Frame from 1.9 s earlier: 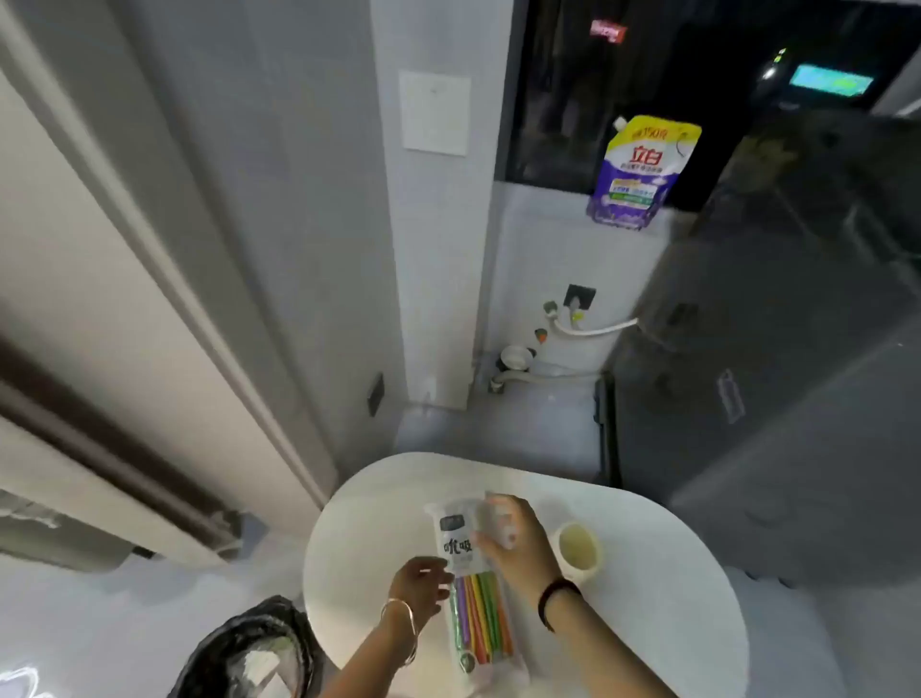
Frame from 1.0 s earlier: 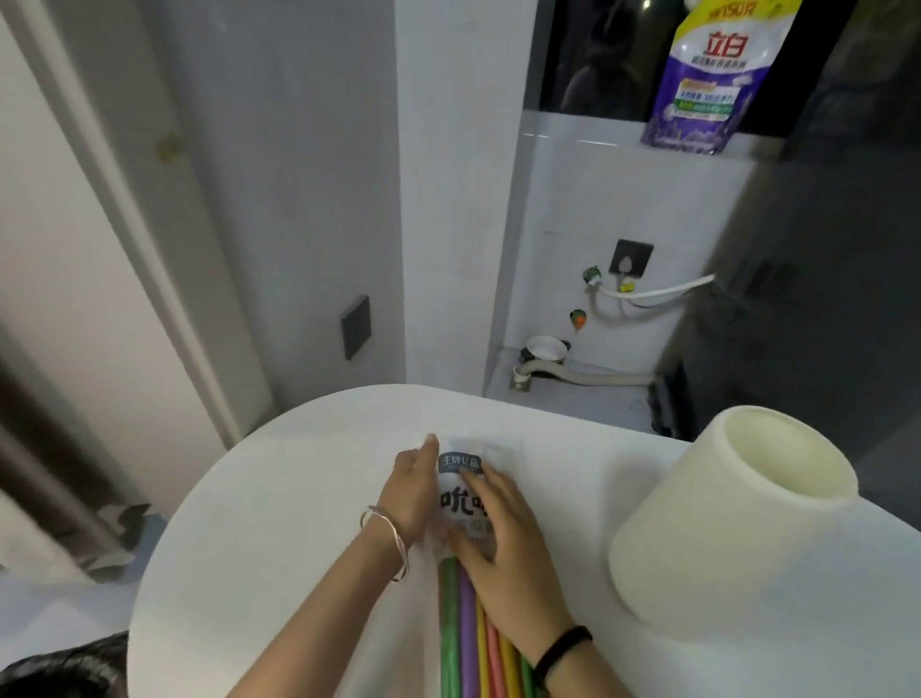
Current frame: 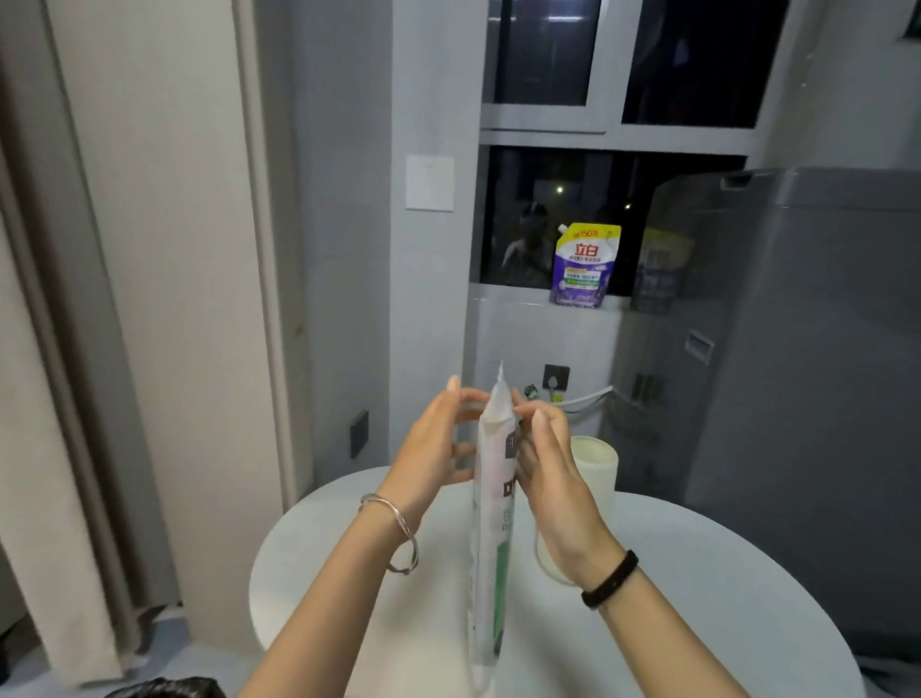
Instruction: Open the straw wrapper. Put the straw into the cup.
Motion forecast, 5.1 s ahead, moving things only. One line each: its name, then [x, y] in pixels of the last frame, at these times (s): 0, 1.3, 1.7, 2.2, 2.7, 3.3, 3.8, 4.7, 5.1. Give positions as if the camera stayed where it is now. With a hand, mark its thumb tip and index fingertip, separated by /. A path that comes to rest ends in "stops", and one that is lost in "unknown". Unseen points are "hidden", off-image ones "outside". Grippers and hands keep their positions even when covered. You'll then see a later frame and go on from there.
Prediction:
plastic straw bag: [494, 535] [510, 573] [505, 578] [509, 572] [505, 490] [464, 442] [436, 407] [395, 501] [378, 514]
bunch of mostly yellow and pink straws: hidden hidden hidden hidden hidden hidden hidden [428, 493] [451, 508]
left hand: [457, 373]/[496, 399] [516, 450]/[514, 481] [507, 452]/[498, 492] [502, 457]/[512, 491] [476, 416]/[485, 489] [471, 372]/[541, 411] [561, 467]/[512, 435] [483, 480]/[485, 474] [469, 484]/[463, 475]
right hand: [532, 417]/[502, 412] [529, 475]/[495, 475] [510, 481]/[493, 503] [516, 473]/[487, 481] [527, 405]/[514, 419] [534, 405]/[545, 410] [581, 443]/[542, 438] [557, 492]/[549, 500] [567, 503]/[562, 506]

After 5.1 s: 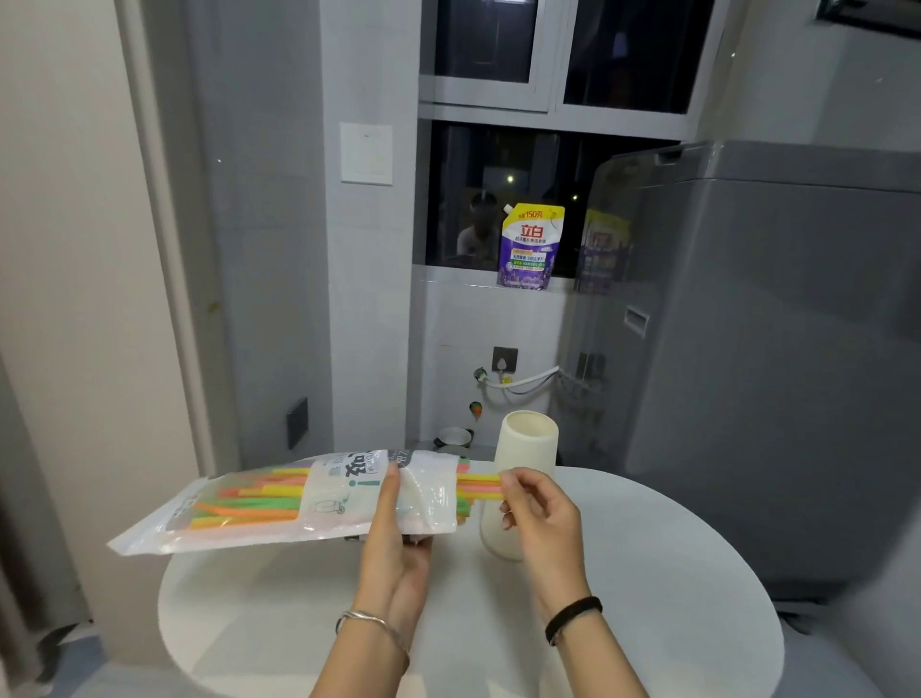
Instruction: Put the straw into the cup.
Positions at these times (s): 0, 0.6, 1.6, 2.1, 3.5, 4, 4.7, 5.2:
plastic straw bag: [299, 502] [346, 507] [398, 450] [374, 449] [362, 461] [355, 454] [377, 398] [336, 454]
bunch of mostly yellow and pink straws: [381, 489] [477, 474] [609, 384] [689, 318] [539, 435] [530, 442] stops
left hand: [401, 463]/[397, 456] [438, 467]/[431, 465] [469, 410]/[465, 414] [439, 409]/[436, 414] [427, 418]/[417, 424] [432, 421]/[419, 420] [487, 454]/[479, 424] [422, 433]/[415, 427]
right hand: [503, 476]/[498, 479] [516, 453]/[510, 458] [529, 378]/[534, 393] [621, 315]/[624, 339] [530, 406]/[528, 411] [520, 414]/[517, 411] [540, 430]/[514, 415] [509, 432]/[498, 431]

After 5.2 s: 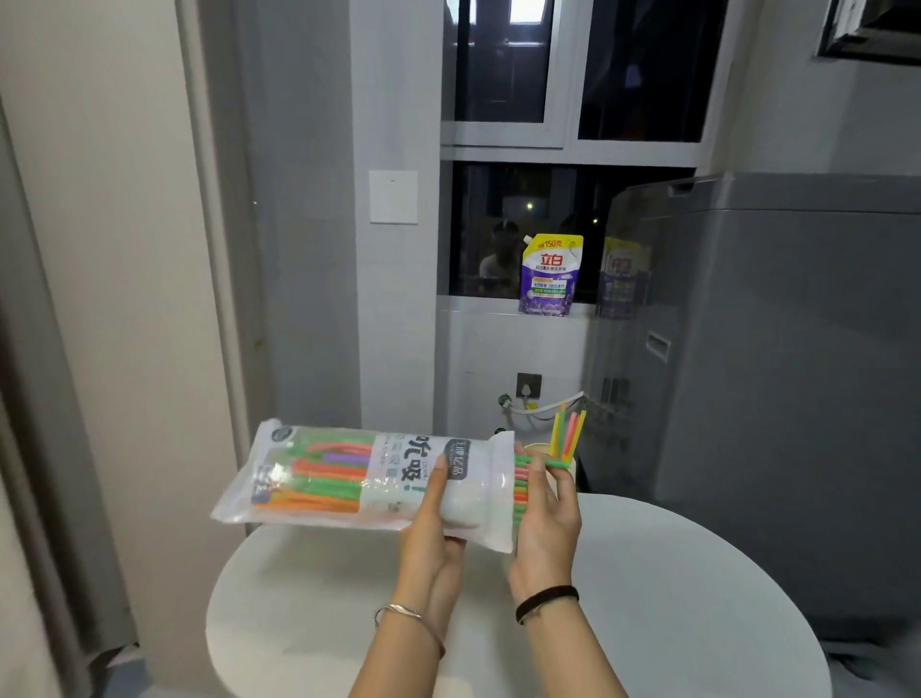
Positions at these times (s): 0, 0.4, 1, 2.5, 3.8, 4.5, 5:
plastic straw bag: [371, 481] [369, 507] [392, 518] [381, 505] [400, 406] [364, 500] [370, 512]
small bunch of pink and green straws: [432, 461] [463, 470] [545, 484] [575, 389] hidden hidden hidden
bunch of green, red and yellow straws: hidden hidden hidden hidden hidden [440, 496] [494, 485]
left hand: [451, 460]/[444, 454] [442, 474]/[439, 471] [465, 484]/[466, 483] [442, 466]/[435, 468] [498, 453]/[477, 439] [437, 473]/[427, 472] [438, 475]/[433, 475]
right hand: [533, 459]/[523, 458] [536, 449]/[543, 450] [550, 454]/[523, 448] [552, 359]/[560, 387] [541, 461]/[522, 453] [543, 462]/[540, 485] [579, 445]/[572, 459]

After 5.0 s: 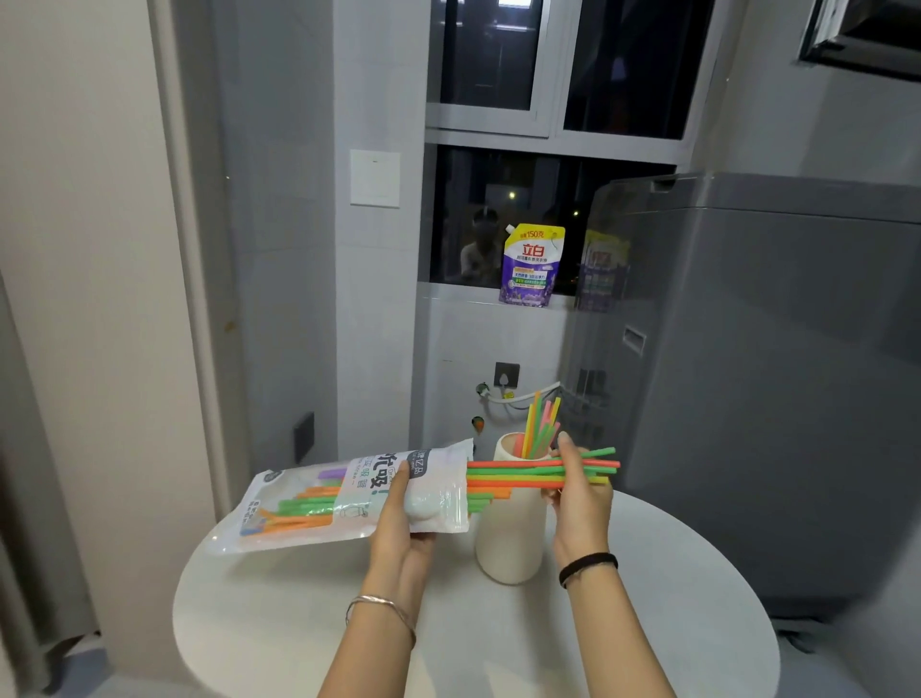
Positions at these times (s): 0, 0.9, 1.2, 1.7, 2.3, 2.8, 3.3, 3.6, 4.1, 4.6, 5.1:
plastic straw bag: [345, 499] [367, 505] [360, 500] [355, 494] [349, 489] [340, 422] [344, 414] [327, 464] [340, 487] stops
bunch of green, red and yellow straws: [472, 474] [578, 471] [630, 414] [596, 354] [530, 440] hidden hidden hidden hidden hidden hidden
bunch of purple, green and red straws: hidden hidden hidden hidden hidden hidden hidden [416, 467] [444, 473] [449, 474] [469, 473]
left hand: [416, 463]/[411, 462] [435, 472]/[427, 471] [428, 467]/[417, 469] [421, 462]/[410, 461] [414, 458]/[403, 459] [434, 434]/[412, 429] [444, 439]/[417, 430] [404, 445]/[392, 444] [413, 463]/[403, 460] [416, 467]/[400, 461] [409, 471]/[395, 464]
right hand: [557, 435]/[549, 449] [565, 428]/[544, 463] [619, 369]/[616, 412] [574, 322]/[575, 357] [541, 354]/[532, 378] [518, 438]/[484, 443] [491, 458]/[471, 456] [496, 451]/[490, 461] [508, 449]/[503, 450] [509, 453]/[496, 454] [538, 442]/[529, 457]

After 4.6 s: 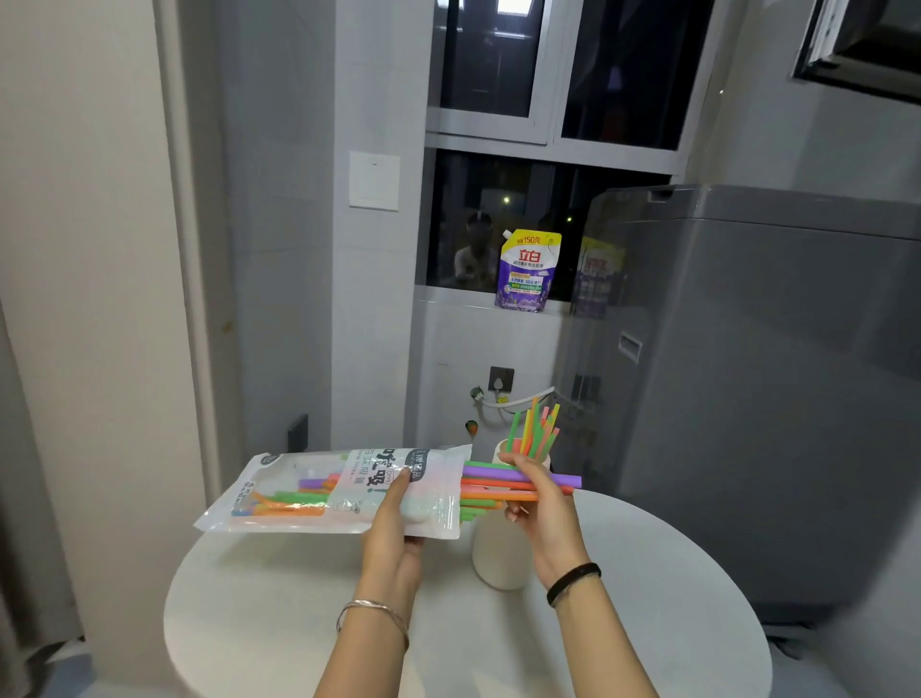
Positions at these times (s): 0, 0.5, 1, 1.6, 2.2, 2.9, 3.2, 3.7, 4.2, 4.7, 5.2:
plastic straw bag: [337, 489] [332, 489] [361, 483] [357, 499] [367, 495] [361, 495] [360, 494] [360, 495] [331, 461] [319, 456] [348, 470]
bunch of purple, green and red straws: [449, 479] [469, 479] [501, 480] [607, 393] [610, 369] [540, 408] [528, 452] hidden hidden hidden hidden
bunch of thick pink and green straws: hidden hidden hidden hidden hidden hidden hidden hidden hidden [405, 474] [448, 479]
left hand: [415, 472]/[399, 466] [408, 476]/[393, 469] [432, 479]/[422, 468] [420, 478]/[409, 471] [432, 475]/[418, 468] [426, 475]/[408, 469] [422, 473]/[409, 469] [424, 474]/[408, 470] [418, 455]/[398, 451] [406, 454]/[383, 447] [419, 463]/[405, 456]
right hand: [509, 459]/[496, 460] [538, 449]/[530, 463] [529, 448]/[511, 470] [609, 359]/[584, 385] [613, 330]/[590, 368] [525, 366]/[526, 406] [510, 410]/[516, 413] [512, 410]/[513, 389] [526, 455]/[498, 458] [486, 480]/[486, 489] [505, 472]/[496, 476]

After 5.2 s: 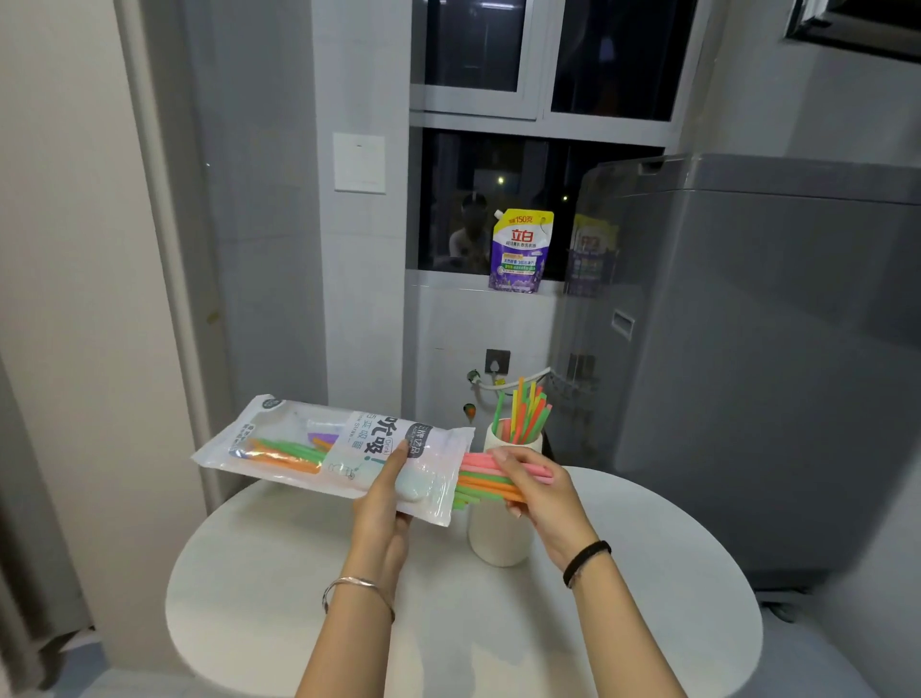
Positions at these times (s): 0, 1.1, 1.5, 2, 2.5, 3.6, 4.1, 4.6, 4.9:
plastic straw bag: [340, 455] [353, 476] [371, 477] [359, 478] [362, 479] [357, 479] stops
bunch of thick pink and green straws: [439, 461] [528, 460] [566, 433] [592, 327] [567, 337] [528, 385] [506, 439] stops
left hand: [410, 446]/[397, 440] [416, 460]/[405, 454] [432, 460]/[424, 452] [420, 457]/[406, 453] [421, 456]/[407, 451] [417, 456]/[402, 452] stops
right hand: [495, 451]/[486, 456] [545, 427]/[538, 448] [552, 394]/[547, 435] [582, 280]/[584, 320] [561, 287]/[562, 320] [523, 339]/[507, 354] [519, 354]/[516, 350] [489, 388]/[542, 335] [481, 400]/[533, 363]

